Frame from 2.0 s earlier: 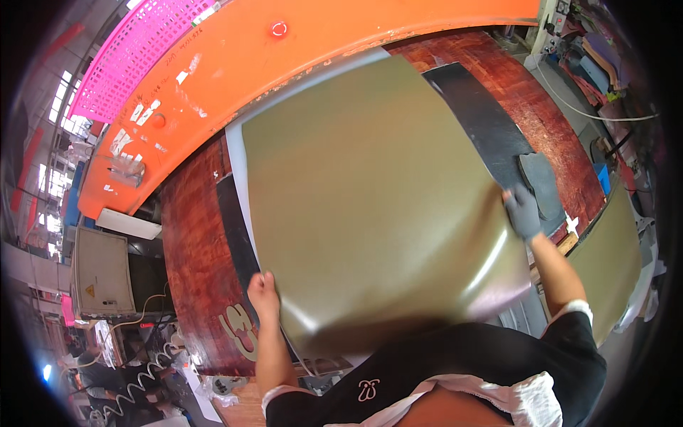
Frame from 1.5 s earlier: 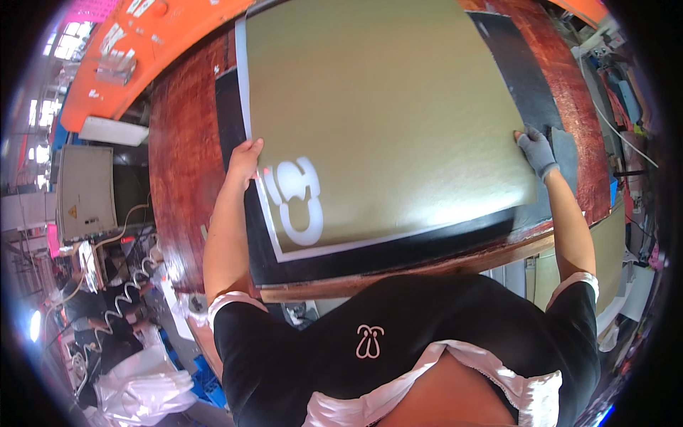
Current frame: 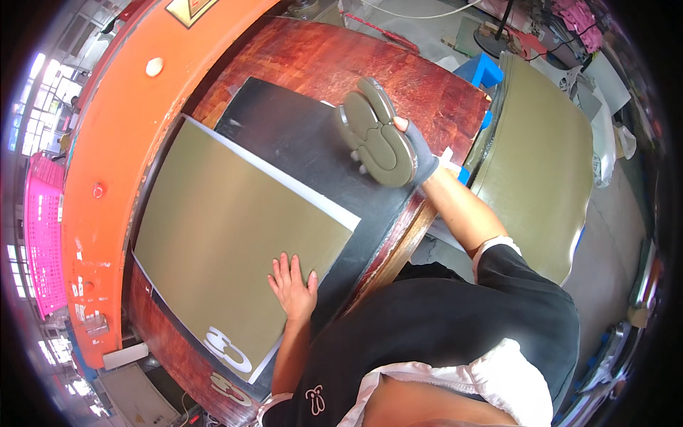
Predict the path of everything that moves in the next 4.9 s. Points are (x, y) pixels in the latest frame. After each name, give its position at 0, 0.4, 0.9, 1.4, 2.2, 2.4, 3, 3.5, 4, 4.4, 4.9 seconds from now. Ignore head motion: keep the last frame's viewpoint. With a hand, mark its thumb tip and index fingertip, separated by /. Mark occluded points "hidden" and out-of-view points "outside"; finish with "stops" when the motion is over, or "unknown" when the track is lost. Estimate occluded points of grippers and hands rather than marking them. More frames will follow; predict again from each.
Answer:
grey sole-shaped cutting die: (376, 133) (359, 143) (366, 141) (362, 137) (366, 161) (368, 162) (354, 176) (361, 184) (356, 185) (353, 183) (338, 162)
left hand: (312, 276)/(293, 258) (310, 277)/(292, 258) (308, 274)/(290, 260) (307, 275)/(289, 261) (309, 263)/(285, 243) (336, 205)/(326, 163) (320, 176)/(312, 158) (328, 187)/(310, 165) (333, 194)/(304, 167) (354, 208)/(346, 171) (340, 182)/(320, 129)
right hand: (398, 119)/(355, 126) (367, 152)/(352, 123) (363, 154)/(367, 123) (368, 176)/(375, 121) (391, 190)/(400, 148) (389, 193)/(395, 149) (396, 211)/(388, 182) (402, 212)/(405, 171) (394, 210)/(400, 192) (385, 210)/(394, 193) (379, 178)/(382, 160)

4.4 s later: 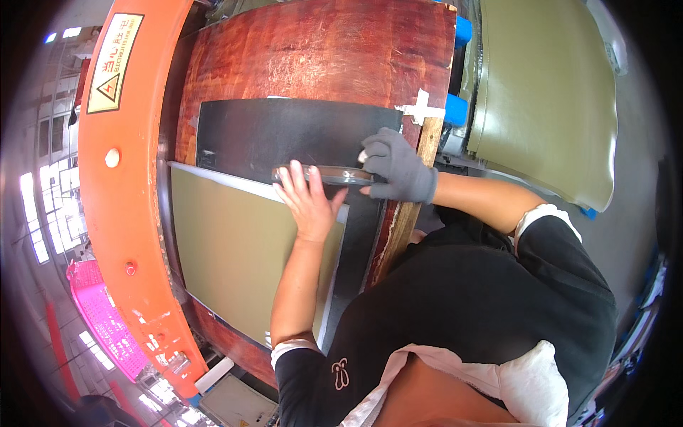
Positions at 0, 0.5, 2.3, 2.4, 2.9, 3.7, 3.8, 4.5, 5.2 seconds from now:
grey sole-shaped cutting die: (326, 175) (300, 161) (324, 141) (325, 138) (317, 153) (304, 178) (301, 190) (269, 331) (278, 331)
left hand: (344, 192)/(312, 166) (316, 175)/(265, 140) (347, 149)/(312, 110) (353, 156)/(323, 108) (307, 249)/(284, 244) (326, 247)/(300, 243) (327, 244)/(299, 240) (322, 346)/(307, 343) (276, 316)/(263, 309)
right hand: (369, 191)/(371, 170) (344, 166)/(342, 141) (390, 171)/(391, 164) (392, 169)/(391, 161) (365, 147)/(334, 106) (352, 173)/(319, 137) (350, 182)/(318, 148) (283, 322)/(282, 298) (321, 320)/(290, 315)

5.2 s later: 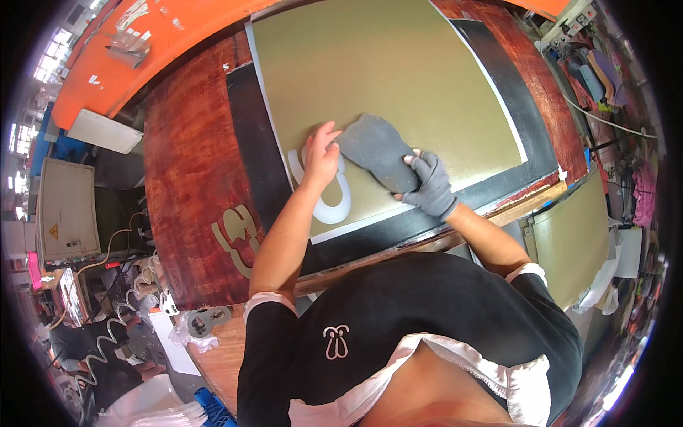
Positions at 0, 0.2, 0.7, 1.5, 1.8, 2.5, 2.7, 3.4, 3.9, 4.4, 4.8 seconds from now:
olive-green sheet with white backing layer: (384, 91) (384, 91) (384, 91) (384, 91) (384, 91) (384, 95) (380, 92) (384, 87) (396, 117) stops
grey sole-shaped cutting die: (378, 153) (373, 159) (373, 165) (376, 161) (362, 150) stops
red wooden sliding table with black mat: (374, 112) (374, 112) (374, 112) (374, 112) (374, 112) (374, 112) (374, 112) (374, 112) (383, 122) (419, 154) (442, 164)
left hand: (336, 144)/(332, 124) (335, 133)/(338, 111) (340, 128)/(345, 110) (340, 126)/(344, 106) (294, 194)/(281, 176) (288, 205)/(283, 214) (291, 203)/(287, 213) (306, 218)/(292, 214) (349, 240)/(346, 242) (354, 239)/(336, 228) (354, 224)/(330, 212)
right hand: (399, 197)/(409, 157) (382, 208)/(397, 169) (384, 213)/(397, 176) (394, 206)/(400, 166) (441, 212)/(451, 191) (504, 140)/(511, 139) (505, 129)/(505, 131) (505, 162)/(517, 152) (482, 189)/(485, 192) (511, 183)/(506, 181) (611, 142)/(601, 132)

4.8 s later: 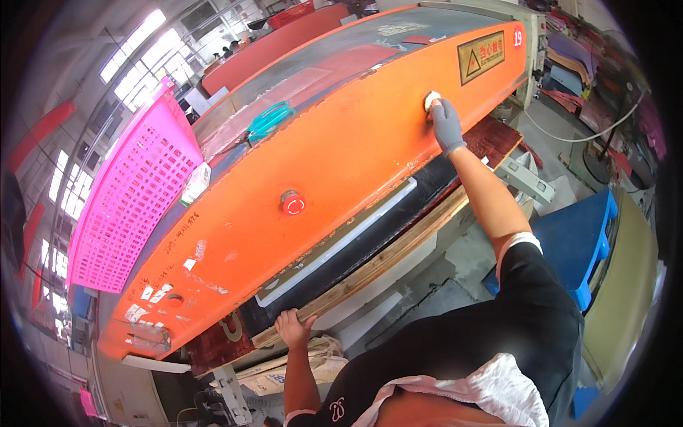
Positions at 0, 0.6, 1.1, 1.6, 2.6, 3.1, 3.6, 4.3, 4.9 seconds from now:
grey sole-shaped cutting die: (299, 260) (299, 260) (299, 260) (299, 260) (299, 260) (299, 260) (299, 260) (348, 331) (415, 338)
red wooden sliding table with black mat: (363, 243) (353, 258) (376, 242) (381, 250) (329, 274) (327, 277) (345, 291) (358, 361) (370, 375)
left hand: (317, 315)/(296, 311) (319, 311)/(293, 302) (303, 205)/(286, 197) (354, 286)/(344, 269) (356, 350)/(347, 341) (312, 312)/(291, 304) (327, 348)/(305, 337) outside outside
right hand: (434, 100)/(428, 106) (392, 198)/(392, 186) (394, 256)/(393, 248) (446, 130)/(436, 134) (407, 235)/(406, 226) (405, 230)/(407, 225) (429, 255)/(433, 253) (344, 394)/(351, 356) (417, 390)/(422, 360)

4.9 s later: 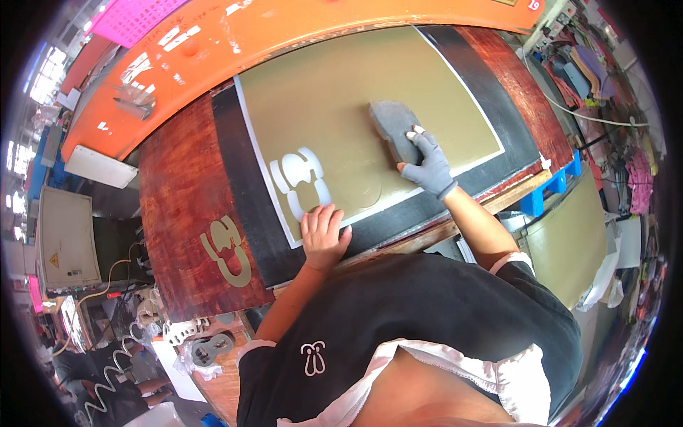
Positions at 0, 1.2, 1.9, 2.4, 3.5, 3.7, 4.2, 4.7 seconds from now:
grey sole-shaped cutting die: (397, 131) (460, 319) stops
red wooden sliding table with black mat: (357, 139) (384, 149) (437, 182) (427, 157) (429, 281) (416, 315) (438, 285) (438, 285)
left hand: (347, 229)/(339, 214) (337, 212)/(330, 197) (402, 232)/(385, 222) (405, 209)/(386, 196) (434, 363)/(431, 362) (429, 378)/(431, 378) (397, 401)/(391, 397) (386, 417)/(379, 413)
right hand: (399, 166)/(408, 136) (450, 209)/(455, 209) (586, 133)/(577, 132) (503, 176)/(506, 170) (482, 324)/(496, 305) (487, 383)/(488, 378) (498, 383)/(498, 377) (479, 377)/(475, 370)

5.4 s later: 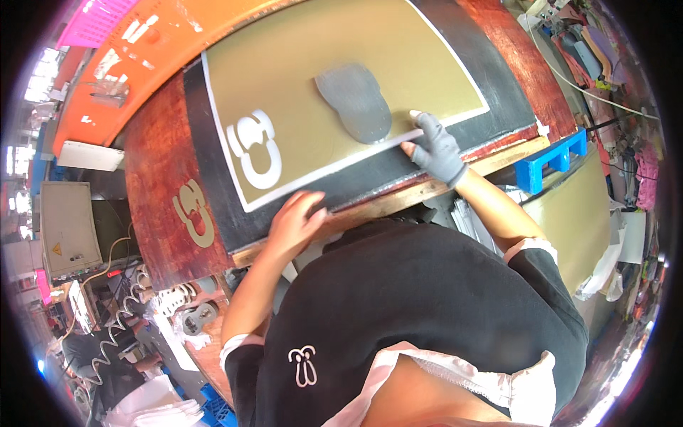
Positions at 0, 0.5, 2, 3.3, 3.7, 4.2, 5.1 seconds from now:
grey sole-shaped cutting die: (354, 101) (354, 86) (401, 87) (462, 65) hidden hidden (487, 109)
red wooden sliding table with black mat: (336, 101) (336, 101) (336, 101) (430, 94) (405, 69) (396, 68) (449, 129)
left hand: (323, 219)/(320, 201) (355, 171)/(353, 147) (345, 170)/(348, 150) (426, 163)/(417, 144) (380, 97)/(368, 77) (370, 96)/(358, 75) (451, 247)/(447, 234)
right hand: (405, 146)/(412, 117) (360, 118)/(368, 81) (414, 130)/(429, 95) (484, 115)/(481, 116) (489, 37)/(482, 40) (447, 71)/(447, 72) (473, 141)/(481, 114)

